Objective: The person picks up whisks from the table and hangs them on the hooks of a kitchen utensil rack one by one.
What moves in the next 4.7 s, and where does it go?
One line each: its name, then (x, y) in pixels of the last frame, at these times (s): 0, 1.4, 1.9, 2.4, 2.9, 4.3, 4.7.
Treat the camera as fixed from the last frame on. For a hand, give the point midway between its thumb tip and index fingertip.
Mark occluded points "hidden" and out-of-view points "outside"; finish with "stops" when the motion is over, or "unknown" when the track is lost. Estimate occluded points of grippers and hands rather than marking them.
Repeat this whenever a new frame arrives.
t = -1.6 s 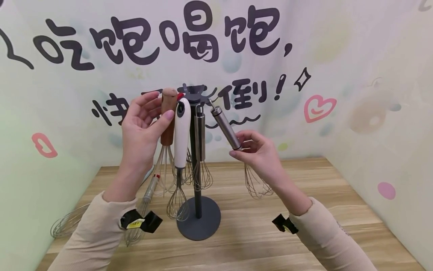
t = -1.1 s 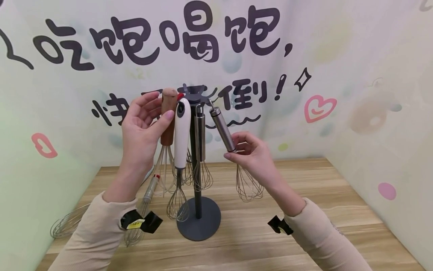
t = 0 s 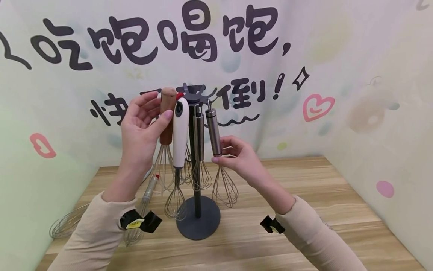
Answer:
whisk with wooden handle: (165, 140) (165, 138) (165, 137) (163, 138) (163, 139) (166, 126) (166, 126)
left hand: (164, 103) (164, 103) (164, 103) (163, 104) (163, 104) (145, 108) (138, 123)
right hand: (213, 152) (218, 140) (222, 116) (220, 97) (215, 94) (213, 97) (212, 99)

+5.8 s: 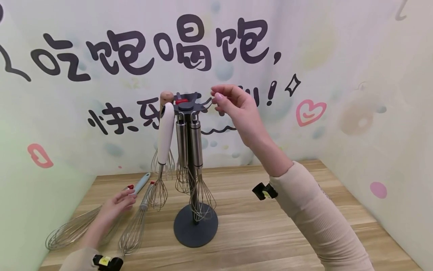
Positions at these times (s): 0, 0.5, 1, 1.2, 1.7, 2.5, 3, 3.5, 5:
steel whisk with red cap: (142, 211) (142, 211) (142, 211) (142, 211) (142, 210) (141, 209) (138, 206) (135, 199) (117, 181)
left hand: (134, 193) (136, 200) (140, 199) (140, 199) (142, 201) (143, 201) (139, 198) (135, 190) (122, 167)
right hand: (213, 94) (209, 98) (209, 100) (209, 100) (210, 96) (211, 100) (212, 103) (211, 104) (211, 97)

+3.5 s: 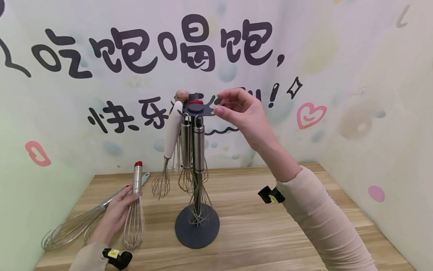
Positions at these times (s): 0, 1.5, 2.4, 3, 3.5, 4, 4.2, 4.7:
steel whisk with red cap: (136, 199) (122, 181) (139, 189) (141, 189) (143, 185) (146, 180) (151, 181) (153, 179)
left hand: (135, 190) (124, 167) (141, 173) (145, 175) (146, 171) (148, 167) (152, 168) (155, 166)
right hand: (216, 105) (216, 98) (217, 99) (219, 101) (218, 104) (210, 108) (207, 109) (203, 113)

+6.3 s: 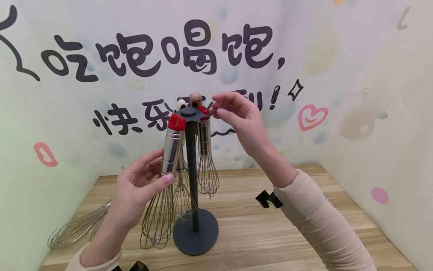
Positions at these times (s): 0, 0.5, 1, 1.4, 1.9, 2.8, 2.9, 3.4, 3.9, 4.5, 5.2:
steel whisk with red cap: (166, 178) (164, 179) (160, 177) (158, 178) (160, 180) (158, 174) (158, 174) (154, 167) (154, 162) (149, 160) (143, 161)
left hand: (168, 164) (167, 163) (164, 161) (162, 160) (164, 161) (162, 158) (161, 158) (158, 153) (155, 147) (151, 144) (148, 142)
right hand: (216, 107) (216, 107) (216, 108) (213, 106) (213, 104) (210, 106) (209, 107) (207, 107) (206, 108) (208, 106) (209, 104)

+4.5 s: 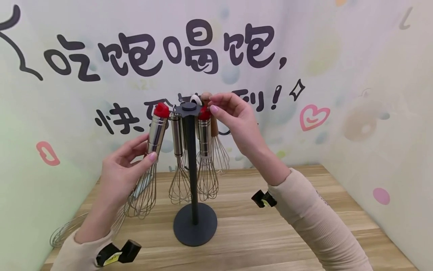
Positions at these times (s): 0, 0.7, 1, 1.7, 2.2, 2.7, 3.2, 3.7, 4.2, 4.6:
steel whisk with red cap: (151, 159) (145, 160) (147, 160) (163, 159) (166, 156) stops
left hand: (153, 143) (150, 141) (154, 143) (163, 148) stops

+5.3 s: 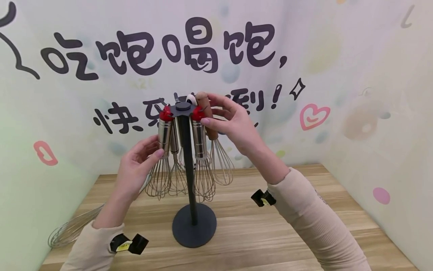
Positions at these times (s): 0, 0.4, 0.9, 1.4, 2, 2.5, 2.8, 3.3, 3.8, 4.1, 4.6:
left hand: (161, 143) (158, 142) (158, 143) (155, 145) (138, 154) (129, 176) (125, 188) (127, 193) (129, 196) stops

